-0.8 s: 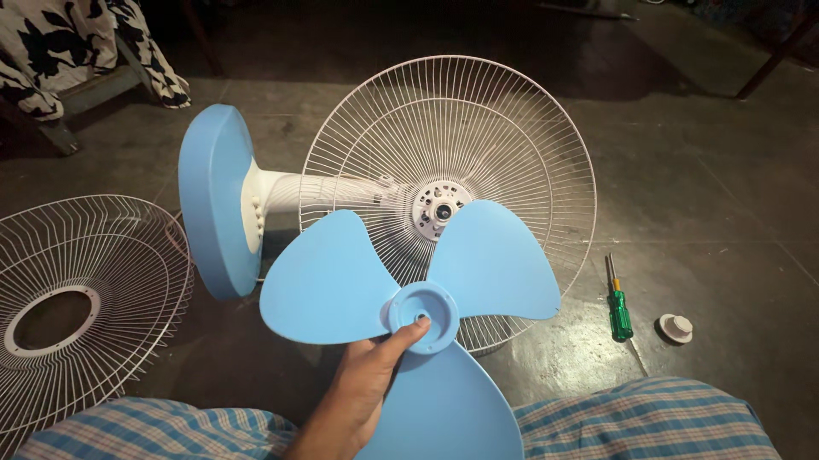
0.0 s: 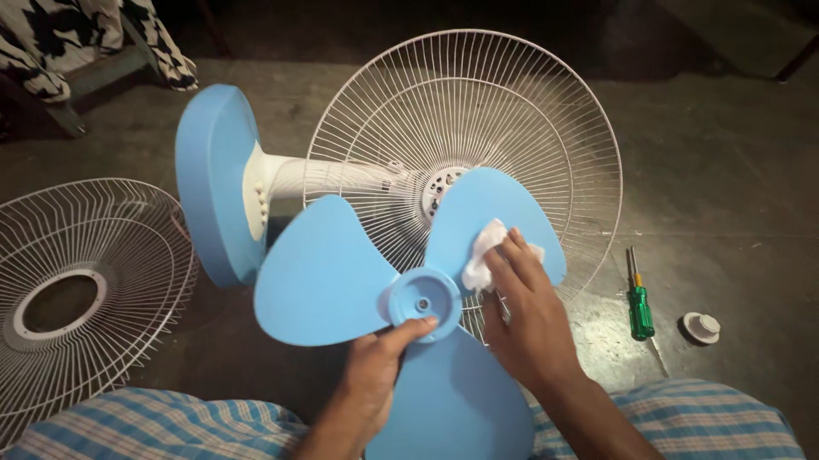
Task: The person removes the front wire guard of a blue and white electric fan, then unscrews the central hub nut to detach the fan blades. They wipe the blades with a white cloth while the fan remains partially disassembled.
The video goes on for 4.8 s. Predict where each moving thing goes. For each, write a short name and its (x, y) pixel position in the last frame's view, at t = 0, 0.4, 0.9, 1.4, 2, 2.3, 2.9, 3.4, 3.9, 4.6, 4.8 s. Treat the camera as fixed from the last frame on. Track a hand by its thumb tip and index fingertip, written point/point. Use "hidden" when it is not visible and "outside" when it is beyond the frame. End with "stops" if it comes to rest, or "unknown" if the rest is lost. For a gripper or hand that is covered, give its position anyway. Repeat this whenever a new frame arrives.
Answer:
blue three-blade fan propeller: (424, 305) (416, 305) (416, 303) (429, 274) (419, 300) (415, 292) (424, 297) (415, 292) (419, 293) (425, 300) (426, 301)
white cloth: (494, 256) (477, 259) (529, 249) (553, 249) (542, 252) (528, 232) (480, 276) (556, 244) (527, 235) (519, 237) (546, 229)
left hand: (430, 324)/(431, 308) (420, 320)/(416, 300) (419, 321)/(415, 300) (416, 335)/(367, 368) (443, 354)/(413, 255) (444, 340)/(407, 249) (451, 347)/(416, 259) (444, 340)/(403, 252) (447, 342)/(406, 254) (452, 348)/(419, 263) (451, 349)/(421, 263)
right hand: (498, 294)/(488, 254) (468, 294)/(460, 260) (510, 276)/(509, 244) (545, 261)/(546, 235) (531, 267)/(533, 241) (508, 265)/(530, 223) (484, 294)/(475, 278) (546, 262)/(552, 236) (518, 269)/(515, 225) (508, 274)/(494, 242) (520, 262)/(532, 220)

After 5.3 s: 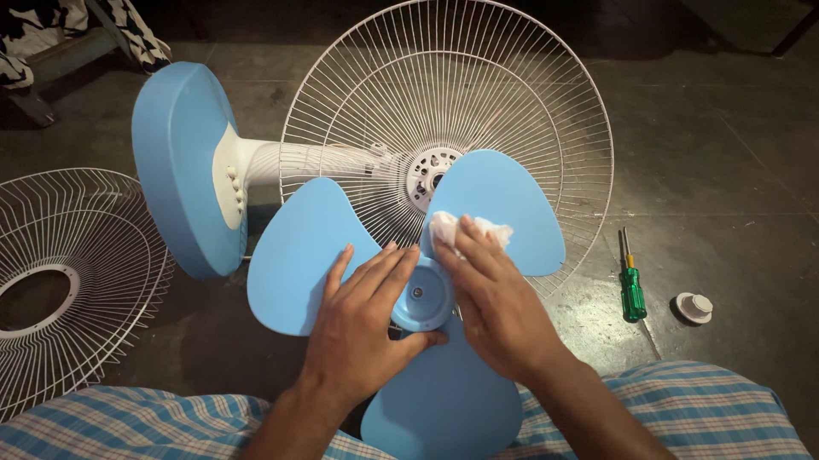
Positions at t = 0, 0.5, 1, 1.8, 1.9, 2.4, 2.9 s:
blue three-blade fan propeller: (417, 293) (424, 299) (426, 301) (426, 295) (417, 284) (387, 262) (381, 258)
white cloth: (463, 235) (524, 205) (469, 221) (528, 190) (496, 203) (512, 205) (472, 217)
left hand: (439, 344)/(414, 252) (446, 348)/(424, 255) (444, 352)/(425, 259) (442, 344)/(430, 252) (437, 332)/(416, 244) (420, 305)/(369, 221) (421, 298)/(362, 213)
right hand: (459, 284)/(441, 242) (487, 247)/(501, 203) (438, 280)/(443, 224) (480, 236)/(508, 179) (450, 260)/(471, 201) (475, 249)/(493, 200) (452, 268)/(464, 213)

